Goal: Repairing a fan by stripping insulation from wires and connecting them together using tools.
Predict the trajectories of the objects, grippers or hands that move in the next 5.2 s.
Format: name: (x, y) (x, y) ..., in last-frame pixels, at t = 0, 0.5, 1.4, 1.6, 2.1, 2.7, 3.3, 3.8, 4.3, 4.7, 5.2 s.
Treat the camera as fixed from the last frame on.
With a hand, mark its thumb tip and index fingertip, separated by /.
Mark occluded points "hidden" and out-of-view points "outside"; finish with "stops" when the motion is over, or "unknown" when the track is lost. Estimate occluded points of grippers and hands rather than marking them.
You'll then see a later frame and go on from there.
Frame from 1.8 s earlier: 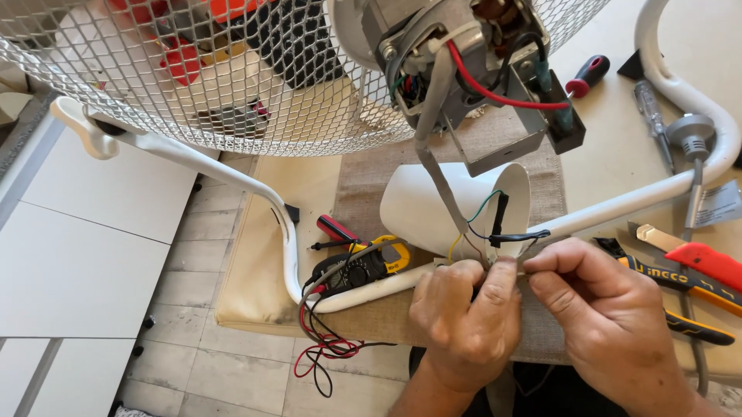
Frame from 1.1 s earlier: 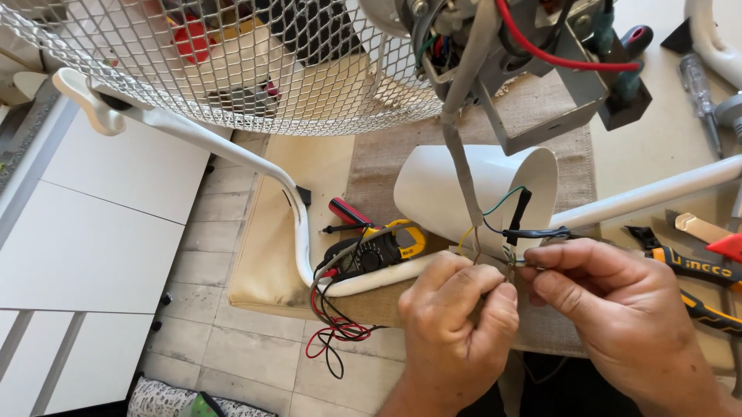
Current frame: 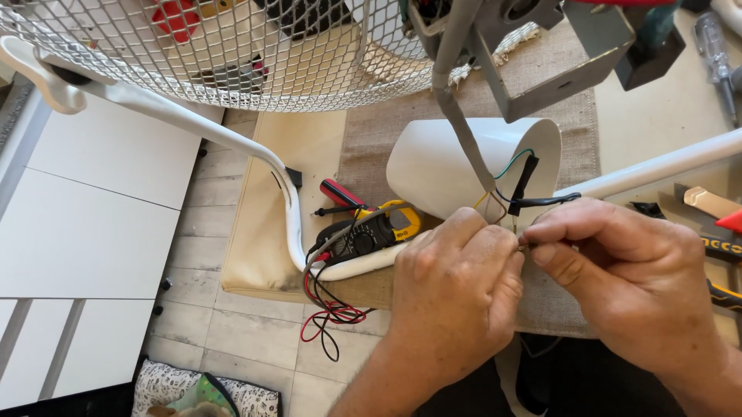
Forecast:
fan wires with stripped ends: (521, 243) (527, 245) (524, 248) (525, 248) (533, 247) (530, 249) (529, 250) (510, 253) (497, 260) stops
left hand: (516, 255)/(502, 261) (514, 253)/(517, 242) (508, 255)/(520, 248) (508, 255)/(523, 249) (528, 253)/(528, 243) (525, 253)/(526, 249) (521, 256)/(526, 250) (496, 257)/(502, 262) (479, 258)/(475, 271) stops
right hand: (535, 250)/(532, 239) (549, 249)/(543, 221) (544, 252)/(544, 231) (540, 255)/(540, 233) (547, 252)/(542, 230) (543, 255)/(541, 233) (536, 265)/(531, 233) (522, 253)/(517, 251) (516, 247)/(512, 252) stops

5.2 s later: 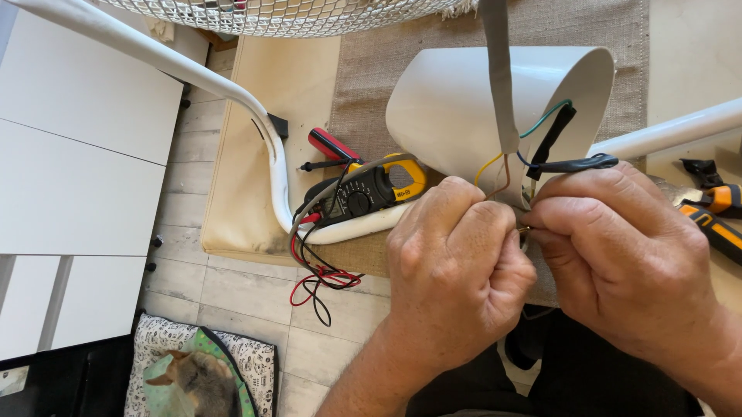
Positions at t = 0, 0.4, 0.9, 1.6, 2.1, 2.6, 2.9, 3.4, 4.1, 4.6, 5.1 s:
fan wires with stripped ends: (522, 228) (521, 227) (522, 226) (522, 226) (523, 221) (522, 215) (519, 200) (522, 223) (525, 226) (520, 233) (516, 204)
left hand: (502, 227)/(491, 248) (499, 224)/(492, 246) (504, 227)/(493, 249) (506, 233)/(501, 246) (508, 228)/(508, 240) (509, 237)/(501, 248) (506, 231)/(501, 257) (504, 221)/(509, 231) (510, 223)/(513, 236) (509, 235)/(496, 252) (509, 239)/(494, 250)
right hand: (540, 214)/(539, 222) (539, 209)/(538, 219) (536, 214)/(542, 223) (534, 214)/(542, 226) (536, 218)/(541, 218) (534, 216)/(543, 223) (550, 216)/(541, 229) (534, 219)/(543, 220) (535, 229)/(529, 220) (528, 230)/(535, 242) (526, 224)/(530, 227)

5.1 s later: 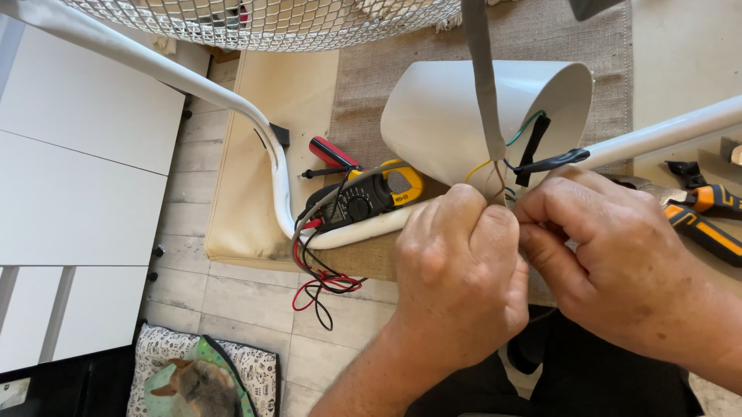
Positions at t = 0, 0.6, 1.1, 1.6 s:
fan wires with stripped ends: (511, 206) (510, 215) (516, 235) (531, 236)
left hand: (505, 238)/(491, 249) (497, 252)/(487, 252) (499, 230)/(495, 250) (510, 238)/(518, 254)
right hand: (522, 225)/(526, 228) (518, 231)/(524, 229) (525, 238)/(527, 241) outside

